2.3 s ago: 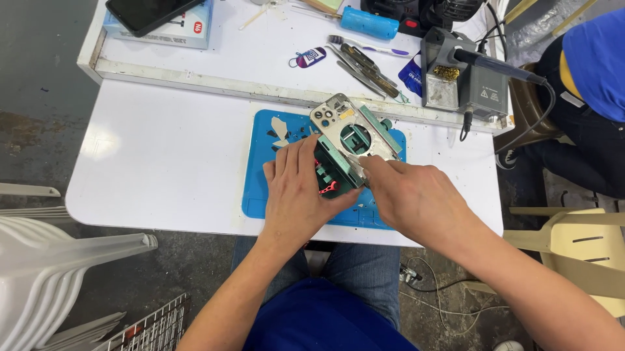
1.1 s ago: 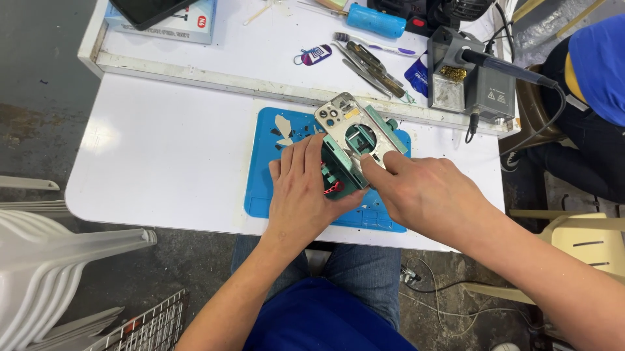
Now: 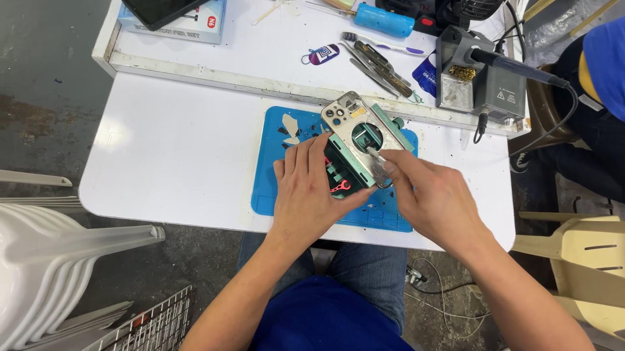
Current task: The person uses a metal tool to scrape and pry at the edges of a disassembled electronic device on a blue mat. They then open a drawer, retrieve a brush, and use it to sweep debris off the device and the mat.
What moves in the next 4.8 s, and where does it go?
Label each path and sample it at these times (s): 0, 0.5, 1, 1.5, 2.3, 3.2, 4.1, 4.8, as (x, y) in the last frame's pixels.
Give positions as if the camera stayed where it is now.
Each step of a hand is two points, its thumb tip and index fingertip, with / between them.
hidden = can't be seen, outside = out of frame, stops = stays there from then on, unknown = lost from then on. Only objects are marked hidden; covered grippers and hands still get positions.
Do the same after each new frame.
silver craft knife: (381, 161) (442, 146) (439, 176) stops
left hand: (374, 192)/(329, 133) (331, 160)/(319, 129) (209, 287)/(218, 284) (329, 245)/(334, 240) (334, 270)/(330, 256) (351, 290)/(347, 260) (346, 287)/(332, 264) (315, 282)/(336, 281)
right hand: (393, 166)/(383, 163) (449, 162)/(452, 160) (467, 179)/(465, 179) (363, 286)/(354, 267) (361, 257)/(367, 236) (395, 287)/(415, 242) (345, 314)/(355, 251) (381, 304)/(383, 270)

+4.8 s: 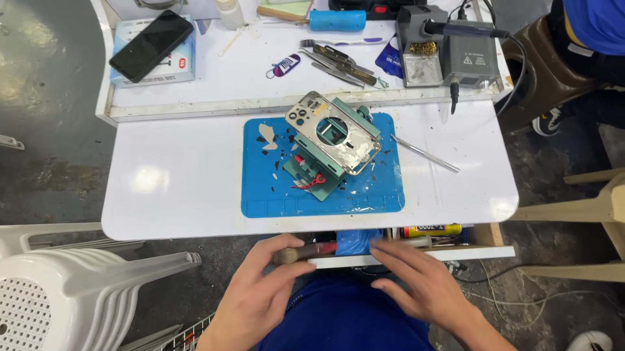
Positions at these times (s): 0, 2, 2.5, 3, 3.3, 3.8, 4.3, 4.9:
red-handled brush: (305, 253) hidden (292, 347) (437, 229) (399, 242) (504, 330) (513, 293) (469, 245)
left hand: (293, 270)/(313, 266) (239, 323)/(233, 297) (294, 266)/(275, 233) (308, 219)/(300, 202) (380, 231)/(366, 211) (506, 332)/(518, 310) (504, 286)/(500, 268) (470, 249)/(462, 245)
right hand: (374, 285)/(372, 252) (197, 310)/(200, 297) outside/(305, 339) (415, 225)/(419, 219) (397, 228)/(401, 231) (439, 263)/(445, 259) (472, 257)/(470, 258) (501, 268)/(492, 249)

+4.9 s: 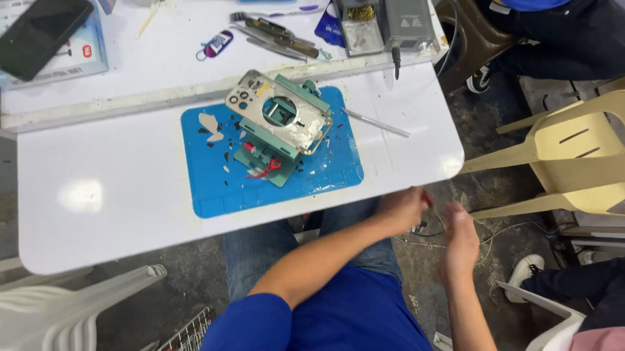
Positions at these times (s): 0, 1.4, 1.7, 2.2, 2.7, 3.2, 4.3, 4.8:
silver craft knife: (376, 123) (376, 123) (376, 123) (376, 123) (376, 123) (379, 156) (260, 244) (242, 274)
red-handled brush: (426, 200) (320, 238) (189, 216) (447, 165) (468, 132) (422, 173) (400, 162) (416, 94)
left hand: (427, 203)/(420, 201) (366, 238)/(369, 208) (346, 218)/(346, 206) (325, 201)/(319, 200) (345, 232)/(347, 221) (391, 213)/(389, 173) (287, 212)/(286, 220) (281, 250)/(290, 245)
right hand: (456, 216)/(446, 200) (327, 227)/(326, 218) (180, 211)/(190, 209) (450, 153)/(456, 161) (456, 128)/(450, 119) (398, 178)/(400, 180) (402, 155)/(397, 154) (413, 89)/(415, 89)

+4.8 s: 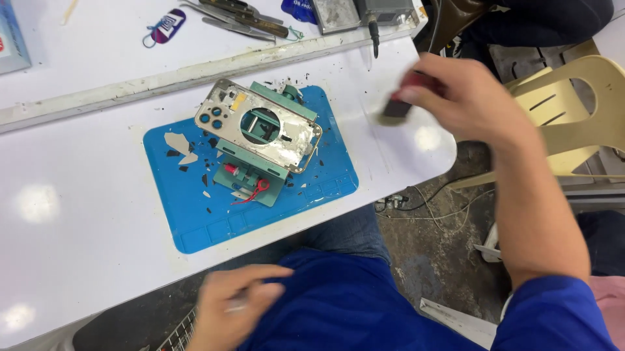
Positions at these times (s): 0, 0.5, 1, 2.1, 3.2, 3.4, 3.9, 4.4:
silver craft knife: (234, 306) (58, 324) (68, 316) outside outside (2, 341) (8, 339) outside
red-handled brush: (404, 100) (393, 98) (431, 68) (34, 257) (120, 200) (76, 171) (144, 125) (238, 51)
left hand: (275, 284)/(283, 275) (82, 250)/(113, 252) (94, 245)/(116, 238) outside outside outside outside/(2, 310) outside
right hand: (401, 96)/(403, 95) (391, 100)/(391, 96) (423, 60)/(447, 75) (33, 254)/(40, 240) (112, 191)/(122, 193) (87, 151)/(94, 156) (138, 121)/(154, 114) (261, 43)/(281, 40)

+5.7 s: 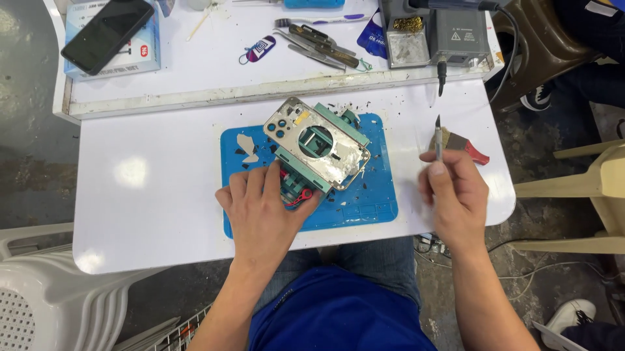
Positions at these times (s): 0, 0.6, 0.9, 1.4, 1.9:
silver craft knife: (438, 146) (390, 128) (408, 139) (360, 134) (342, 155)
left hand: (322, 192)/(276, 167) (285, 191)/(275, 147) (269, 175)/(273, 130) (299, 214)/(291, 111) (296, 217)/(293, 114)
right hand: (434, 163)/(421, 160) (389, 141)/(374, 148) (410, 146)/(400, 136) (363, 137)/(363, 133) (346, 159)/(349, 150)

